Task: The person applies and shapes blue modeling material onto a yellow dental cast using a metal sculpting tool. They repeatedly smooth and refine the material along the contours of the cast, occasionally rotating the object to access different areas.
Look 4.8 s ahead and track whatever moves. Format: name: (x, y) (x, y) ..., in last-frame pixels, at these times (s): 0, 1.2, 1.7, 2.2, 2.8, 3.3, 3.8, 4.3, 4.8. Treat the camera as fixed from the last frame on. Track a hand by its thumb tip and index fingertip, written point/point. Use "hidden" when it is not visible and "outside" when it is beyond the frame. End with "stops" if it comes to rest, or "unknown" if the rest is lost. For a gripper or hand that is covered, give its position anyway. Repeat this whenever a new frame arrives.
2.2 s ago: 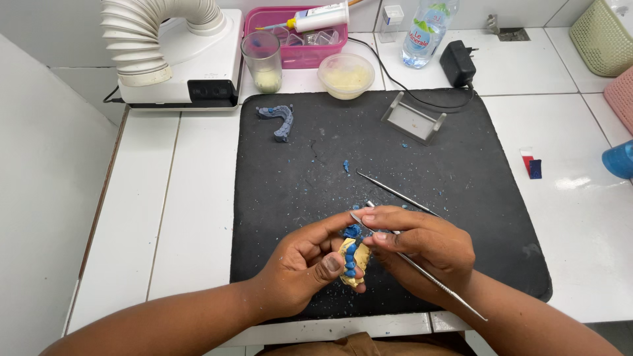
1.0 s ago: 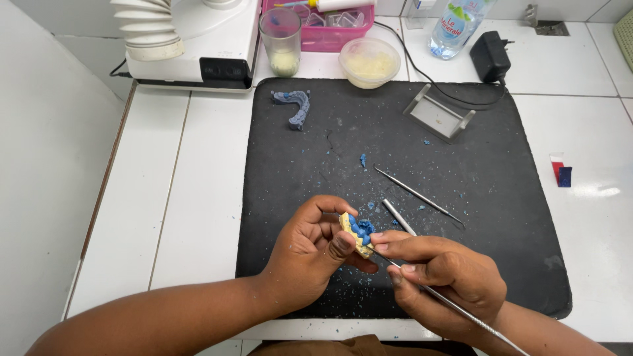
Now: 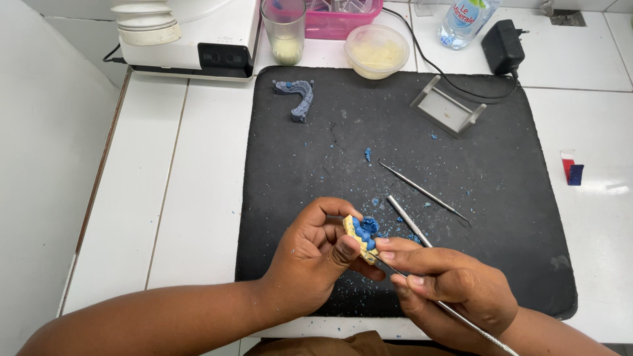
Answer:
yellow dental cast with blue wax: (361, 239) (362, 245) (360, 247) (361, 246) (360, 247) (362, 245) (363, 247) (365, 252) (367, 252)
left hand: (352, 240)/(360, 216) (354, 249)/(361, 224) (355, 254)/(360, 223) (358, 257)/(359, 225) (362, 264)/(357, 230) (360, 258)/(360, 227) (356, 254)/(363, 227) (355, 256)/(368, 228) (358, 260)/(368, 231)
right hand: (393, 282)/(416, 281) (398, 292)/(421, 287) (395, 291)/(420, 287) (394, 290)/(418, 285) (399, 289)/(417, 286) (399, 291)/(420, 290) (398, 292)/(423, 291) (407, 300)/(431, 296) (405, 300)/(428, 293)

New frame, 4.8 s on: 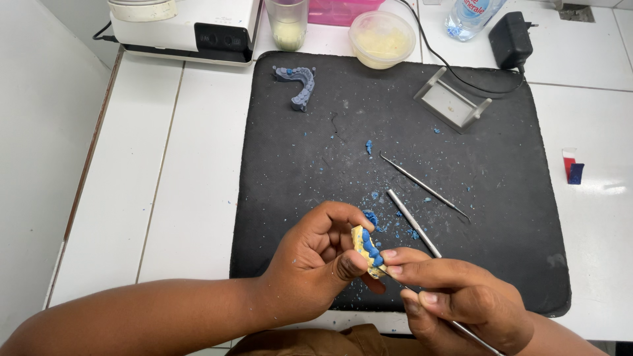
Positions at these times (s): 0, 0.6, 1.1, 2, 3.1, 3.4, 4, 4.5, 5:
yellow dental cast with blue wax: (368, 250) (367, 250) (364, 250) (355, 221) (364, 247) (364, 246) (367, 228) (373, 228) (369, 252)
metal sculpting tool with flat blade: (460, 327) (460, 327) (491, 314) (483, 282) (467, 311) (487, 319) (514, 324) (541, 329) (474, 338)
left hand: (359, 259)/(370, 228) (362, 260)/(370, 228) (352, 249)/(366, 227) (335, 210)/(365, 188) (368, 277)/(351, 247) (361, 273)/(345, 240) (363, 260)/(348, 232) (365, 260)/(349, 235) (359, 267)/(353, 238)
right hand: (405, 299)/(431, 294) (399, 298)/(423, 292) (422, 290)/(442, 281) (423, 254)/(432, 246) (407, 299)/(427, 282) (429, 305)/(446, 289) outside/(463, 344) (482, 272)/(512, 204) (391, 295)/(408, 283)

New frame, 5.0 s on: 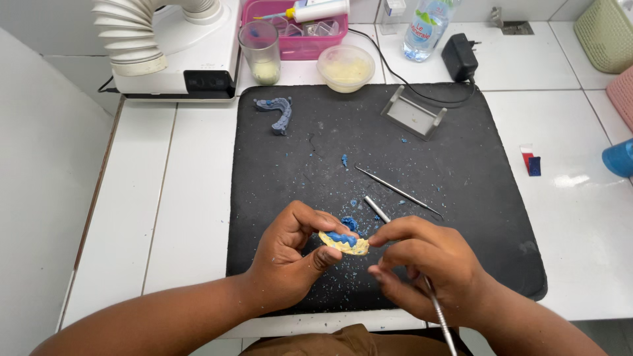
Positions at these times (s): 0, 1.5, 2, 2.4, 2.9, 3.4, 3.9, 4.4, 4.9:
yellow dental cast with blue wax: (344, 242) (322, 264) (326, 273) (327, 276) (328, 278) (329, 275) (329, 275) (328, 270) (324, 279)
metal sculpting tool with flat blade: (436, 305) (406, 311) (393, 319) (393, 322) (392, 331) (393, 331) (390, 333) (388, 324) (403, 327)
left hand: (335, 255)/(330, 232) (323, 233)/(336, 250) (333, 235)/(332, 252) (337, 237)/(334, 252) (335, 236)/(334, 251) (337, 234)/(334, 251) (338, 231)/(336, 249) (329, 229)/(346, 255) (329, 235)/(341, 256)
right hand: (366, 278)/(377, 263) (355, 290)/(373, 285) (348, 292)/(368, 295) (347, 292)/(364, 293) (347, 291)/(364, 299) (346, 284)/(362, 293) (345, 285)/(358, 292) (350, 301)/(363, 297) (367, 308)/(370, 299)

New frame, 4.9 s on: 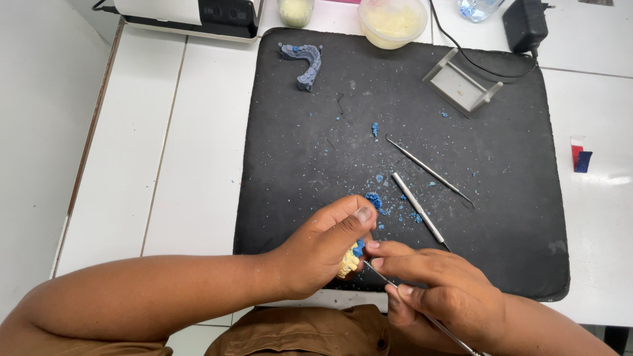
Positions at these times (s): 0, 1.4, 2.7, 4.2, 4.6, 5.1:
yellow dental cast with blue wax: (350, 258) (353, 263) (356, 262) (367, 239) (367, 234) (384, 221)
metal sculpting tool with flat blade: (434, 321) (420, 320) (418, 320) (450, 321) (471, 300) (534, 298)
left hand: (363, 211)/(372, 235) (367, 217)/(376, 238) (366, 218)/(373, 238) (354, 243)/(359, 219) (352, 237)/(358, 212) (374, 255)/(358, 230)
right hand: (391, 293)/(402, 289) (378, 281)/(404, 293) (380, 268)/(413, 294) (415, 254)/(382, 257) (442, 235)/(419, 204) (468, 261)/(485, 248)

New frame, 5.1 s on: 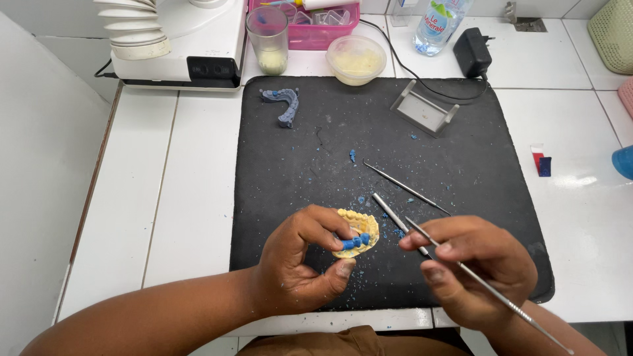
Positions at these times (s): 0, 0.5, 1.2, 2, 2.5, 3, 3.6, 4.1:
metal sculpting tool with flat blade: (489, 287) (440, 302) (443, 264) (444, 266) (469, 292) (455, 293) (456, 288) (464, 280)
left hand: (351, 266)/(333, 244) (358, 277)/(340, 259) (366, 284)/(359, 289) (364, 264)/(356, 207) (350, 240)/(344, 224) (349, 246)/(342, 230) stops
right hand: (431, 262)/(444, 249) (391, 283)/(407, 271) (387, 256)/(385, 238) (379, 256)/(394, 241) (436, 260)/(431, 230) (388, 264)/(411, 260) (392, 266)/(408, 258) (402, 264)/(414, 254)

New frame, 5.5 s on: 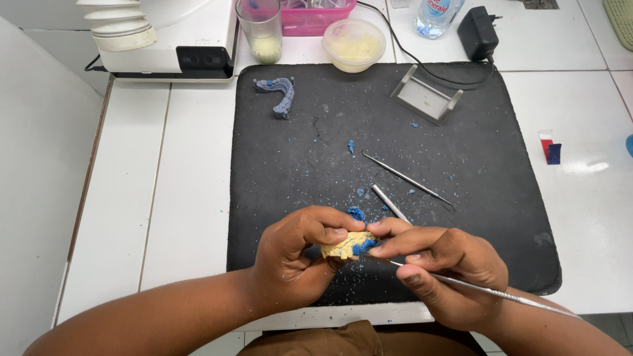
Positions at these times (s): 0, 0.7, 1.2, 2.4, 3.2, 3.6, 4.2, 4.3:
yellow dental cast with blue wax: (348, 245) (341, 256) (336, 242) (354, 246) (345, 256) (346, 257) stops
metal sculpting tool with flat blade: (477, 288) (483, 278) (444, 295) (438, 304) (424, 316) (419, 316) (428, 320) (428, 320)
left hand: (352, 259)/(339, 239) (341, 268)/(322, 253) (337, 259)/(322, 235) (364, 285)/(362, 208) (364, 277)/(349, 240) (360, 274)/(349, 241) (366, 288)/(346, 241) (367, 289)/(347, 242)
right hand: (410, 275)/(423, 268) (431, 266)/(420, 253) (400, 260)/(390, 241) (400, 284)/(406, 265) (383, 291)/(388, 282) (377, 290)/(389, 285) (388, 299)/(399, 292) (390, 298)/(398, 293)

